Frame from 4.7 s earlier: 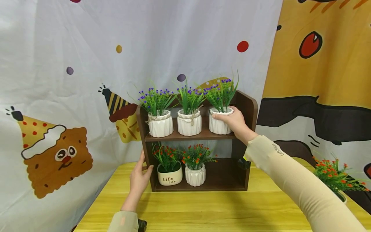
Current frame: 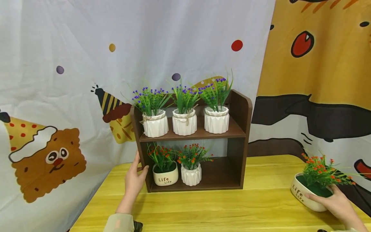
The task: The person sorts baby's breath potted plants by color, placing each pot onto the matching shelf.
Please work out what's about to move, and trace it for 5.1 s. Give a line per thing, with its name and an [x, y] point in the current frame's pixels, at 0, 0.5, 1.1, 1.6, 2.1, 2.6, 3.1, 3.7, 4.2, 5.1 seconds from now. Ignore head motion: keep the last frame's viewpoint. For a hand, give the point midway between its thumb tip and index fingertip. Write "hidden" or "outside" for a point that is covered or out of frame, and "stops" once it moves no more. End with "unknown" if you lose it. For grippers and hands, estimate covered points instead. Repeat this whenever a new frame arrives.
oval cream "Life" pot with orange flowers: [313, 187] [302, 179] [288, 169] [277, 167] [273, 165] [261, 168] [248, 173] [235, 175] [227, 177] [220, 174]

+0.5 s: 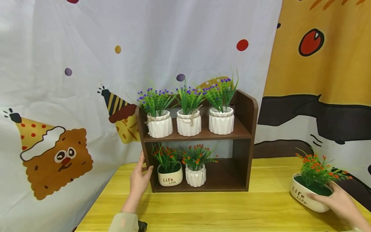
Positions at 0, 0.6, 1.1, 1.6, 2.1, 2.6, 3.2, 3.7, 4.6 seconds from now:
oval cream "Life" pot with orange flowers: [310, 182] [296, 172] [284, 169] [280, 167] [267, 170] [254, 175] [240, 177] [232, 178] [224, 175]

